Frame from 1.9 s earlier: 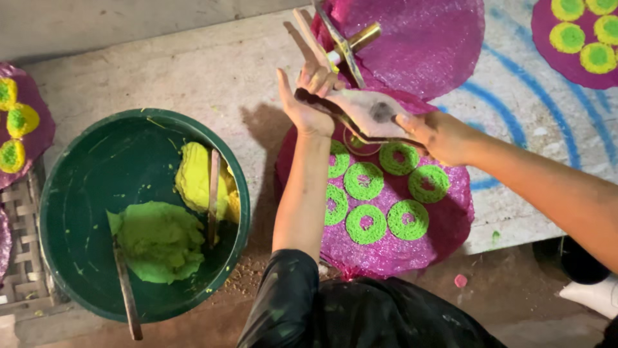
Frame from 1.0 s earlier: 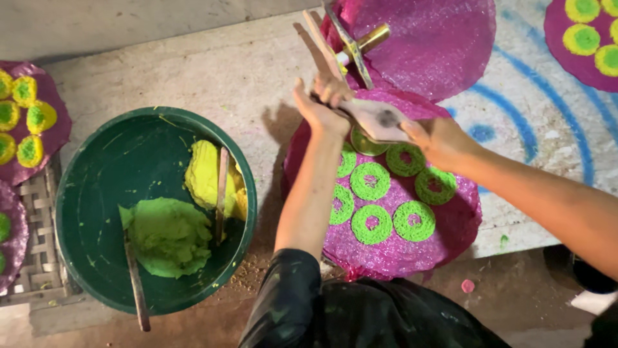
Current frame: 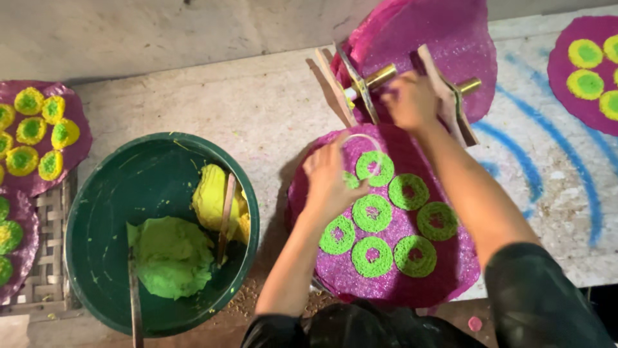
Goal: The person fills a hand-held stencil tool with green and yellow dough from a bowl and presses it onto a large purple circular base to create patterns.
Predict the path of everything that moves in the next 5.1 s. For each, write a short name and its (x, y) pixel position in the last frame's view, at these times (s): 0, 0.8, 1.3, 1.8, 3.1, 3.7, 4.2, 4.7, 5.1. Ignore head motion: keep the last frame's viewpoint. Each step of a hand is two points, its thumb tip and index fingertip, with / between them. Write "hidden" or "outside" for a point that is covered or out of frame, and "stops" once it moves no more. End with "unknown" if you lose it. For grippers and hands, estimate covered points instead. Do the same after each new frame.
wooden dough press with brass nozzle (yellow dough): (352, 90) (389, 70) (361, 254) (331, 217) (349, 178) (373, 194) (384, 166) (384, 155) (419, 175)
thin ring mold: (360, 157) (277, 276) (272, 272) (268, 269) stops
left hand: (369, 185)/(345, 133) (295, 290)/(264, 257) (220, 227)/(283, 212) (234, 194)/(257, 194) (264, 139)/(281, 140) (297, 153)/(313, 158) (306, 114)/(320, 117) (315, 111)/(328, 118) (347, 117)/(360, 126)
right hand: (386, 100)/(393, 92) (405, 68)/(394, 55) (410, 255)/(397, 277) (366, 226)/(370, 240) (390, 178)/(389, 190) (408, 199)/(415, 227) (422, 169)/(425, 196) (417, 164)/(425, 180) (462, 181)/(460, 207)

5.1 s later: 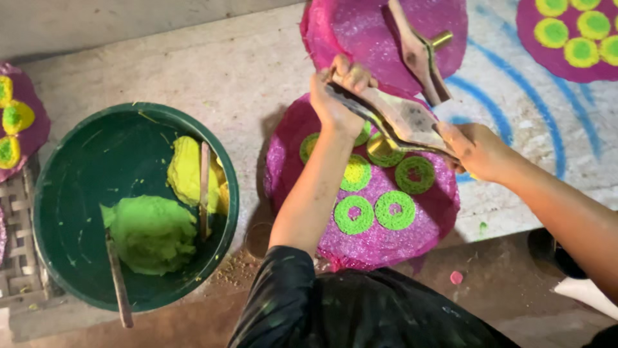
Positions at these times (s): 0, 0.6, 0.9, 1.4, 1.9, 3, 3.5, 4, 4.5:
wooden dough press with brass nozzle (yellow dough): (401, 124) (401, 117) (369, 123) outside (85, 343) (45, 261) (66, 260) (65, 261) (70, 257)
light wooden spatula for yellow dough: (205, 189) (205, 189) (205, 189) (205, 189) (205, 189) (193, 180) (207, 189) (212, 204) (217, 207)
left hand: (327, 68)/(341, 75) (331, 69)/(347, 79) (324, 193)/(334, 119) outside (66, 347)/(94, 322) (75, 262)/(50, 249) (87, 256)/(64, 243) (93, 256)/(69, 250) (94, 254)/(71, 239)
right hand: (441, 126)/(440, 155) (431, 126)/(431, 132) (434, 160)/(412, 135) outside outside/(130, 330) (198, 175)/(207, 173) (216, 195)/(221, 191) (221, 208)/(227, 208) (226, 213)/(228, 208)

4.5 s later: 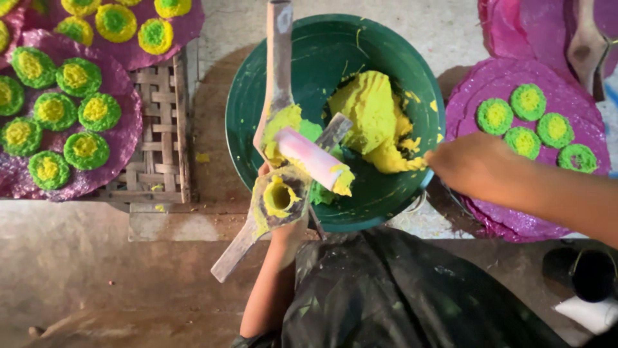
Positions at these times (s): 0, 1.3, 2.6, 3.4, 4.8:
wooden dough press with brass nozzle (yellow dough): (281, 176) (307, 149) (275, 140) (287, 132) (227, 87)
light wooden spatula for yellow dough: (421, 162) (378, 136) (333, 125) (367, 129) (384, 91)
left hand: (307, 178)/(286, 158) (325, 169)/(313, 126) (285, 165)/(263, 107) (300, 138)/(290, 88) (254, 122)/(243, 99)
right hand: (449, 169)/(447, 164) (355, 164)/(356, 153) (406, 147)/(387, 133) (328, 152)/(325, 138) (396, 117)/(399, 81)

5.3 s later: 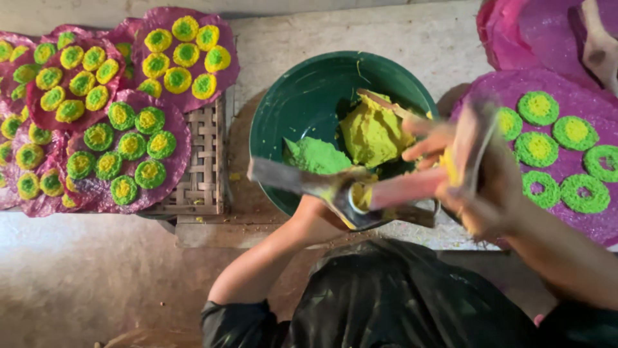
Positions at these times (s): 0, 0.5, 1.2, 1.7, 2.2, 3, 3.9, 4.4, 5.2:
wooden dough press with brass nozzle (yellow dough): (381, 193) (400, 217) outside (604, 158) outside outside outside outside outside
round purple sheet with green dough rings: (543, 157) (543, 157) (543, 157) (543, 157) (543, 157) (543, 157) (543, 157) (534, 164) (515, 164)
left hand: (379, 220)/(372, 184) (422, 238)/(421, 208) (617, 123)/outside (530, 108)/(554, 105) (579, 100)/(600, 99) (576, 99)/(602, 105) (607, 81)/outside (516, 132)/(516, 124) (469, 161)/(461, 136)
right hand: (441, 190)/(446, 118) (457, 253)/(474, 172) outside outside outside outside outside outside outside

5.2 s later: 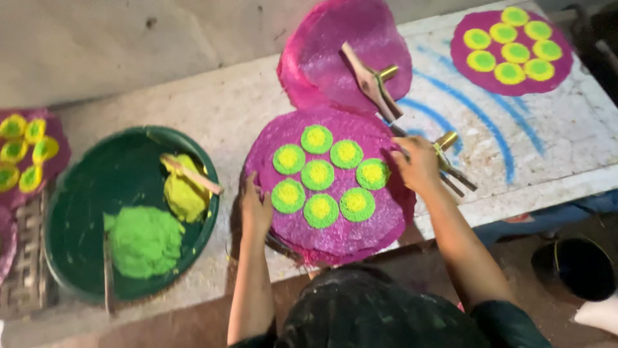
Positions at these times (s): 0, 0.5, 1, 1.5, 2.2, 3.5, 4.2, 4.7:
wooden dough press with brass nozzle (green dough): (372, 83) (372, 83) (372, 83) (372, 83) (372, 83) (418, 117) (440, 156) (464, 180)
round purple sheet with green dough rings: (328, 184) (319, 185) (416, 147) (546, 101) (524, 106) stops
plain round purple sheet: hidden hidden (277, 178) (277, 178) (316, 168) (326, 172) stops
left hand: (266, 194)/(255, 174) (258, 198)/(258, 178) (345, 146)/(347, 119) (477, 83)/(483, 67) (355, 191)/(350, 179) (295, 203)/(286, 205) (290, 203)/(286, 199) (236, 231)/(228, 227)
right hand: (393, 154)/(395, 141) (368, 140)/(373, 132) (486, 100)/(488, 101) outside (503, 125)/(503, 111) (429, 154)/(435, 157) (447, 191)/(451, 191) (472, 218)/(475, 220)

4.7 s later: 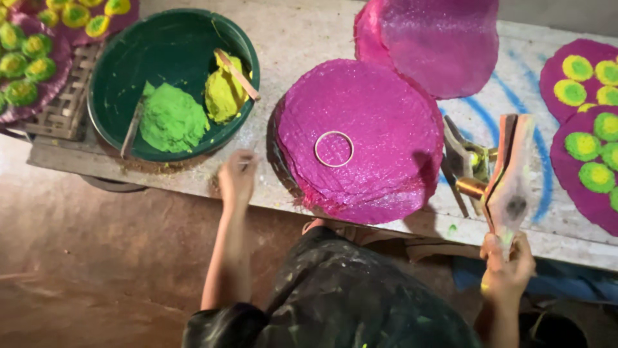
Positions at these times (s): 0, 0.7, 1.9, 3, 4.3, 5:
wooden dough press with brass nozzle (green dough): (504, 196) (233, 246) (68, 92) (93, 102) (54, 101) (67, 106)
dark wooden spatula for green dough: (132, 128) (132, 128) (132, 128) (132, 128) (81, 92) (11, 30)
left hand: (257, 158)/(251, 151) (248, 248)/(265, 213) (110, 137)/(110, 121) (106, 120)/(98, 93) (61, 96)/(28, 78) (85, 105)/(55, 89)
right hand: (491, 237)/(493, 240) (281, 235)/(260, 199) (72, 97)/(36, 54) (68, 113)/(45, 98) (168, 115)/(147, 97) (111, 124)/(119, 96)

